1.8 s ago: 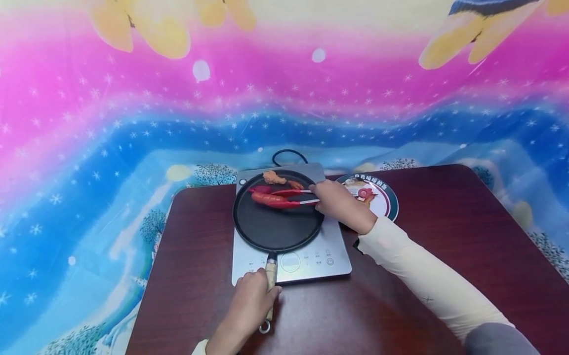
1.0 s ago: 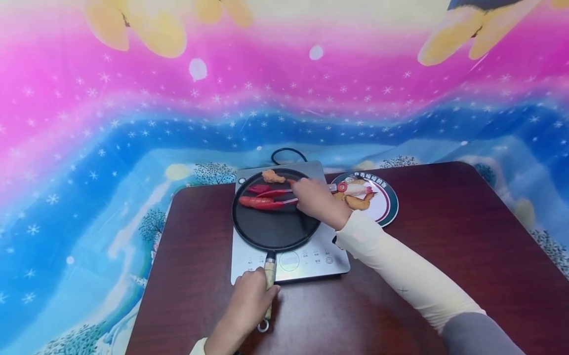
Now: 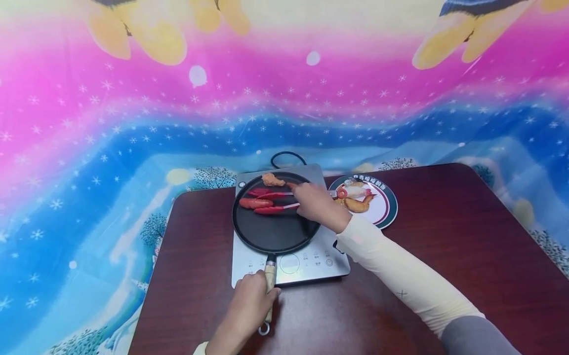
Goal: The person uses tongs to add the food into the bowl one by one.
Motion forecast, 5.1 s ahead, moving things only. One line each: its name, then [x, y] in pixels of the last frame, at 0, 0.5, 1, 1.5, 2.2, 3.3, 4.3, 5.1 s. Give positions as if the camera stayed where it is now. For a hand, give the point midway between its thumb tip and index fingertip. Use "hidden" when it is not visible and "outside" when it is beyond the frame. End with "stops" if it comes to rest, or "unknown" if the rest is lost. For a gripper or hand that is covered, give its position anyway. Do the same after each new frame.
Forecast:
red-tipped metal tongs: [296, 199] [299, 198] [344, 188] [391, 199] [407, 208] [400, 206] [401, 210] [394, 204]
golden fried chicken wing: [357, 205] [357, 205] [357, 205] [357, 205] [357, 205] [356, 207] [357, 207] [344, 200]
right hand: [298, 204] [303, 205] [343, 191] [388, 202] [407, 212] [400, 210] [400, 215] [389, 208]

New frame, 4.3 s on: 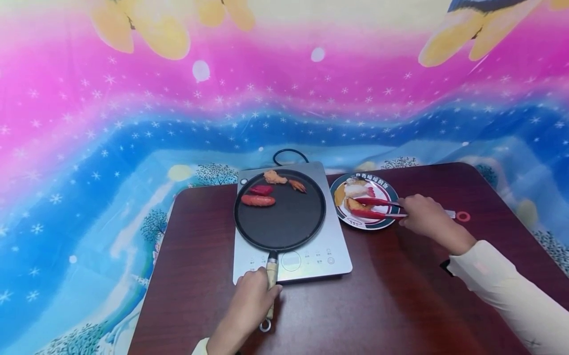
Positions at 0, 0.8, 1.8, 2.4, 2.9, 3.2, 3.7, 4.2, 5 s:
red-tipped metal tongs: [404, 209] [397, 203] [348, 198] [330, 201] [323, 199] [322, 199] [322, 201] [328, 199] [400, 188]
golden fried chicken wing: [360, 205] [347, 198] [302, 195] [292, 198] stops
right hand: [402, 214] [392, 207] [347, 205] [332, 208] [321, 207] [320, 209] [321, 211] [327, 207] [398, 190]

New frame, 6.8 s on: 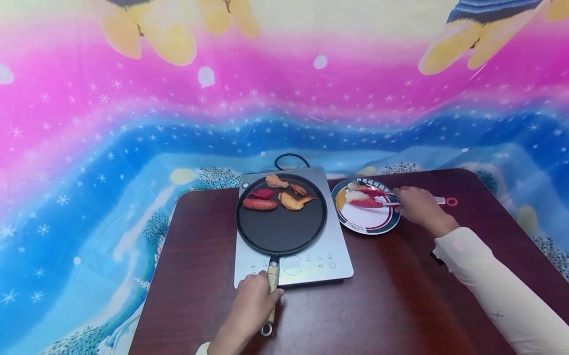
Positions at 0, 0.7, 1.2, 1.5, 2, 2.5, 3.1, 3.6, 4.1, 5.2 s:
red-tipped metal tongs: [399, 199] [401, 198] [394, 194] [385, 194] [366, 202] [340, 210] [324, 215] [323, 216] [321, 218] [373, 205]
white shrimp with pink tail: [358, 196] [358, 194] [347, 187] [336, 188] [316, 198] [293, 211] [284, 216] stops
right hand: [399, 201] [400, 200] [392, 197] [382, 197] [364, 205] [340, 214] [324, 218] [321, 220] [319, 221] [371, 208]

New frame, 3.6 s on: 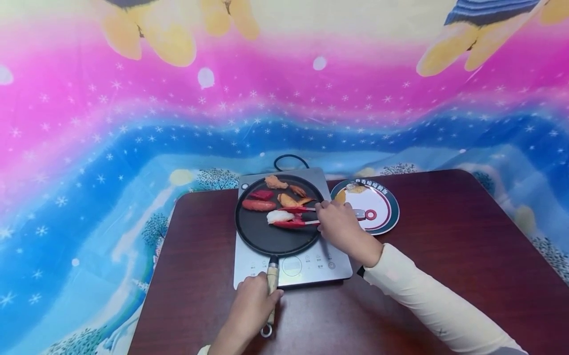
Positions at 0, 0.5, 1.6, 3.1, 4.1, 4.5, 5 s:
red-tipped metal tongs: [322, 216] [321, 218] [372, 205] [385, 218] [383, 223] [385, 222] [380, 219]
right hand: [320, 220] [319, 221] [370, 209] [382, 226] [385, 228] [385, 227] [380, 221]

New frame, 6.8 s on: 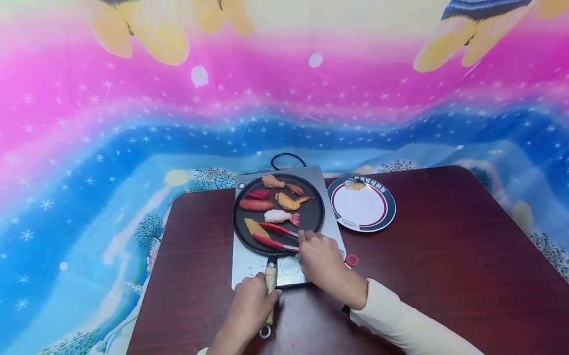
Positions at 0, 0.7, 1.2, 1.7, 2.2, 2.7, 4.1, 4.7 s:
red-tipped metal tongs: [301, 244] [301, 247] [301, 247] [302, 246] [353, 209] [396, 199] [396, 206] [399, 210]
right hand: [301, 245] [304, 246] [301, 247] [300, 247] [351, 209] [396, 200] [393, 207] [397, 212]

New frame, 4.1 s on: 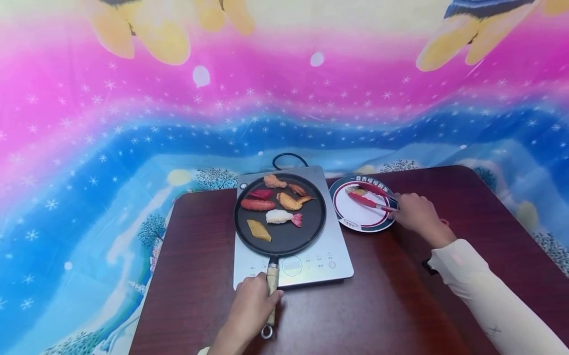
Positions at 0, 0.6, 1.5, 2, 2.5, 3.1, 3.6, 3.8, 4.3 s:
red-tipped metal tongs: [398, 206] [401, 210] [399, 210] [398, 210] [389, 207] [369, 217] [361, 216] [359, 215] [355, 212]
gray and yellow food piece: [359, 191] [358, 193] [355, 193] [350, 196] [333, 196] [311, 220] [307, 229] stops
right hand: [396, 207] [399, 212] [397, 212] [396, 212] [384, 206] [366, 219] [359, 219] [358, 218] [353, 218]

